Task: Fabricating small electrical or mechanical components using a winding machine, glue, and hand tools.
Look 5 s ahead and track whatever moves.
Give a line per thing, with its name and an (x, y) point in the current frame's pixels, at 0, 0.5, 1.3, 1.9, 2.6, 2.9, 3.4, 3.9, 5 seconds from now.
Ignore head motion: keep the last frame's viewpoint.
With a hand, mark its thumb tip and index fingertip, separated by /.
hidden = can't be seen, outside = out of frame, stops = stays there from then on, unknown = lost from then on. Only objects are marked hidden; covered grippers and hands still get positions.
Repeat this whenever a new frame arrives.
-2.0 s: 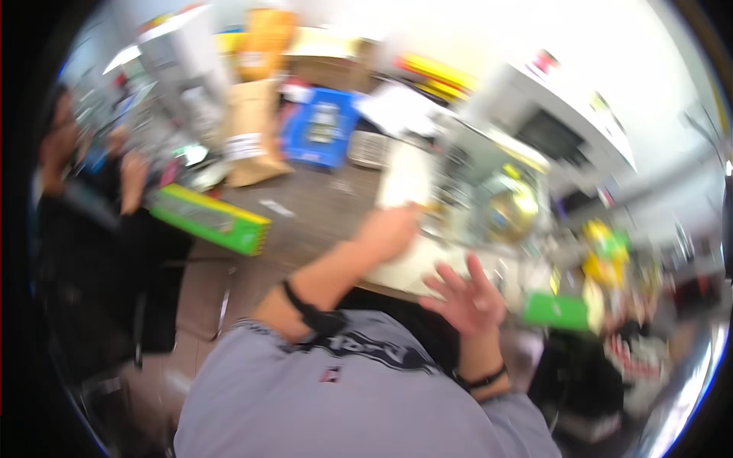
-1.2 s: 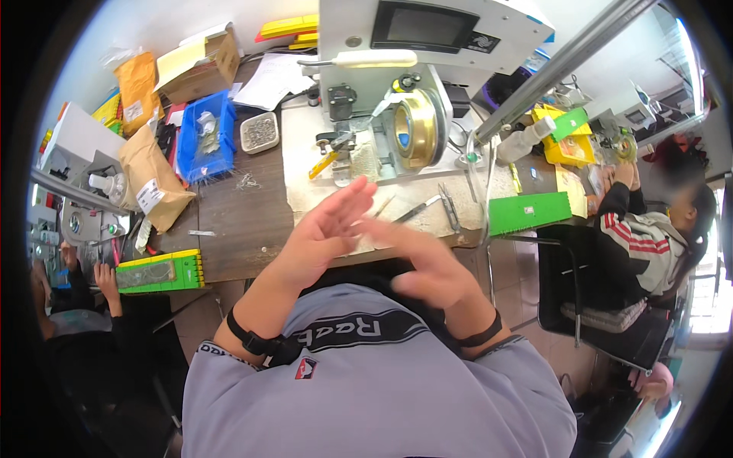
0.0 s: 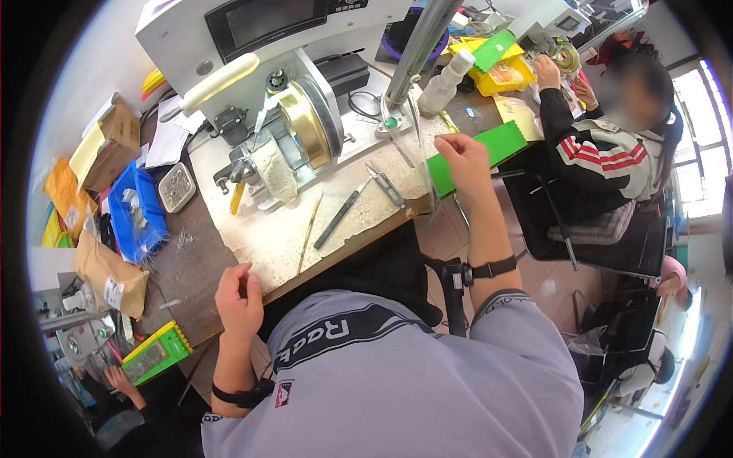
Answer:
left hand: (252, 277)/(250, 268) (256, 275)/(255, 269) (254, 274)/(253, 269) (255, 275)/(256, 269) (254, 275)/(255, 270) (255, 275)/(255, 271) (324, 262)/(326, 243) (343, 257)/(347, 257) (319, 248)/(321, 253)
right hand: (437, 143)/(438, 143) (409, 136)/(412, 131) (449, 122)/(443, 124) (440, 129)/(435, 130) (495, 143)/(493, 150) (639, 242)/(632, 248) (452, 165)/(443, 175) (457, 156)/(449, 161) (484, 150)/(490, 143)

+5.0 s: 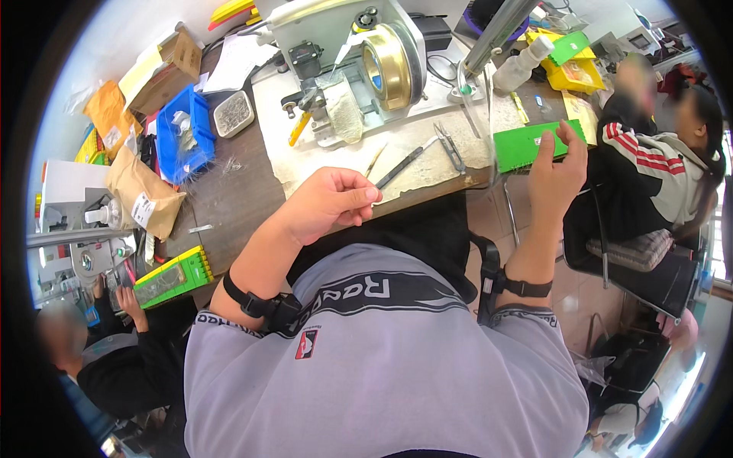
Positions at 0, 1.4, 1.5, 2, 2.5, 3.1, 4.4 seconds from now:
left hand: (376, 192)/(375, 198) (344, 125)/(351, 132) (351, 122)/(357, 124) (373, 103)/(373, 93) (366, 107)/(369, 108) (239, 112)/(243, 115) (269, 108)/(270, 117)
right hand: (551, 135)/(558, 130) (437, 58)/(434, 61) (419, 62)/(415, 64) (401, 79)/(392, 74) (408, 79)/(402, 78) (507, 53)/(507, 58) (502, 65)/(503, 71)

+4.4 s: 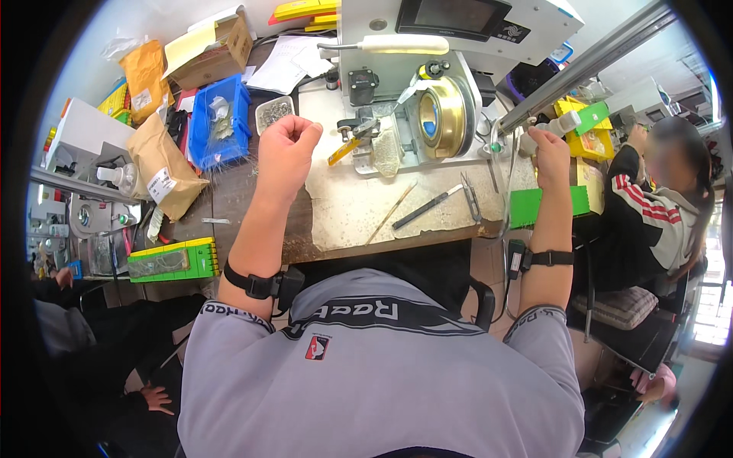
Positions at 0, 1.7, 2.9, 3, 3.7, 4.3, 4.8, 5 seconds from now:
left hand: (318, 123)/(316, 131) (367, 111)/(374, 109) (363, 114)/(362, 118) (365, 117)/(364, 121) (373, 163)/(374, 159) (358, 113)/(361, 108) (352, 115)/(361, 107) (354, 109)/(352, 103)
right hand: (530, 129)/(529, 133) (425, 192)/(423, 185) (382, 151)/(377, 147) (382, 148)/(377, 144) (390, 148)/(382, 150) (364, 116)/(360, 117) (362, 100)/(356, 100) (363, 106)/(355, 107)

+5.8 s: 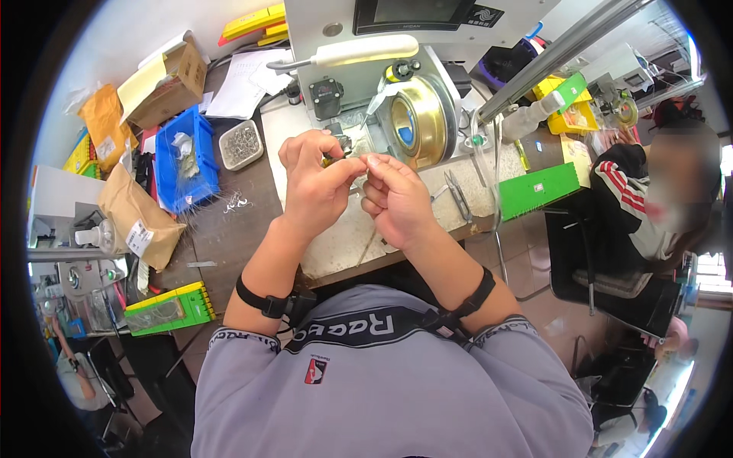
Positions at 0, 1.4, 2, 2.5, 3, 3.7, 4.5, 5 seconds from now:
thin wooden glue brush: (369, 243) (402, 197) (383, 172) (400, 198) (394, 181) (409, 205) (375, 222) (375, 222)
yellow-handled metal clamp: (345, 147) (332, 153) (333, 151) (332, 152) (331, 151) (331, 151) (332, 152) (325, 153)
left hand: (353, 173)/(361, 167) (337, 168)/(348, 164) stops
right hand: (374, 159)/(369, 162) (400, 198)/(396, 189) (383, 172)/(383, 161) (400, 200)/(398, 185) (399, 184)/(398, 166) (399, 202)/(399, 194) (463, 198)/(469, 194) (460, 199)/(464, 196)

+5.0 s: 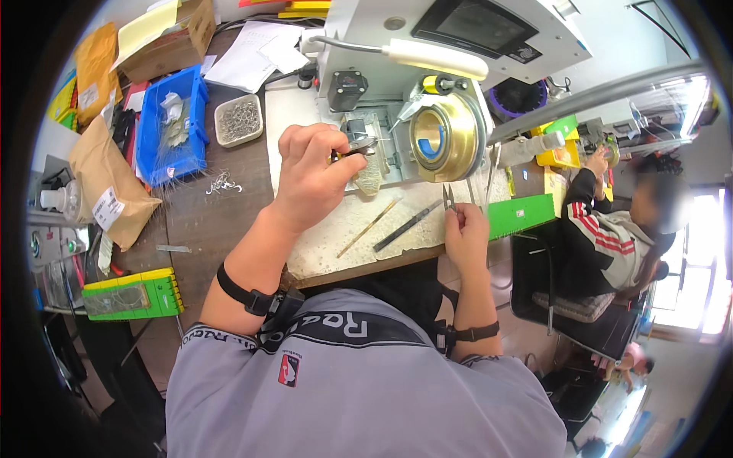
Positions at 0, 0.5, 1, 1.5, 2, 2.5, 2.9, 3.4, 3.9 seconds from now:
metal thread snips: (450, 203) (460, 213) (469, 214) (466, 209) stops
yellow-handled metal clamp: (354, 150) (353, 148) (362, 148) (393, 166) (393, 166) (393, 166) (369, 167) (356, 166) (351, 165)
left hand: (345, 168)/(357, 164) (346, 172)/(359, 165) (345, 172)/(358, 168) (348, 154)/(339, 149) (315, 135)/(307, 138) (307, 160)/(301, 158) (316, 182)/(314, 171) stops
right hand: (449, 214)/(453, 212) (457, 217)/(457, 218) (465, 217)/(465, 218) (460, 215)/(460, 215) stops

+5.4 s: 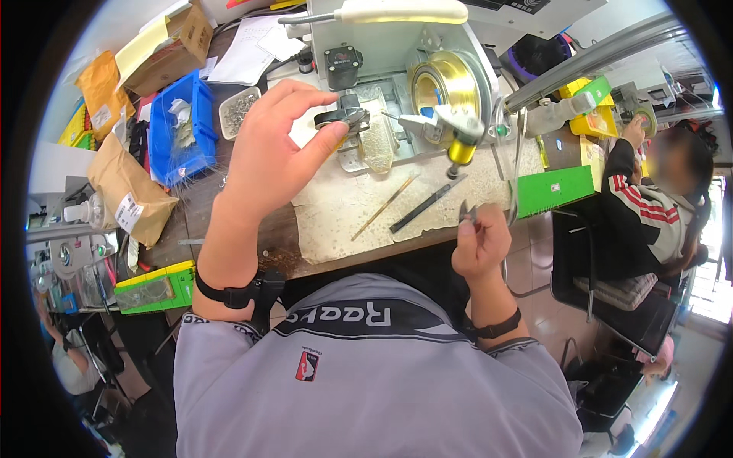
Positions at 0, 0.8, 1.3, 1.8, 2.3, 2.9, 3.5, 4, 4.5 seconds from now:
metal thread snips: (468, 218) (409, 158) (402, 157) (411, 189) (481, 191) stops
yellow-handled metal clamp: (349, 123) (349, 123) (349, 123) (349, 123) (349, 123) (349, 123) (349, 123) (359, 125) (335, 140)
left hand: (335, 130)/(331, 100) (349, 122)/(343, 119) (354, 139)/(347, 131) (343, 130)/(334, 124) (334, 127)/(335, 119) (340, 121)/(337, 114) (343, 129)/(344, 128) (347, 155)/(357, 154) (297, 155)/(298, 132)
right hand: (466, 216)/(472, 214) (412, 168)/(404, 159) (408, 165)/(402, 154) (394, 197)/(404, 176) (474, 197)/(485, 185) (372, 137)/(364, 132) (383, 104)/(373, 112) (376, 104)/(371, 113) (373, 106)/(370, 115)

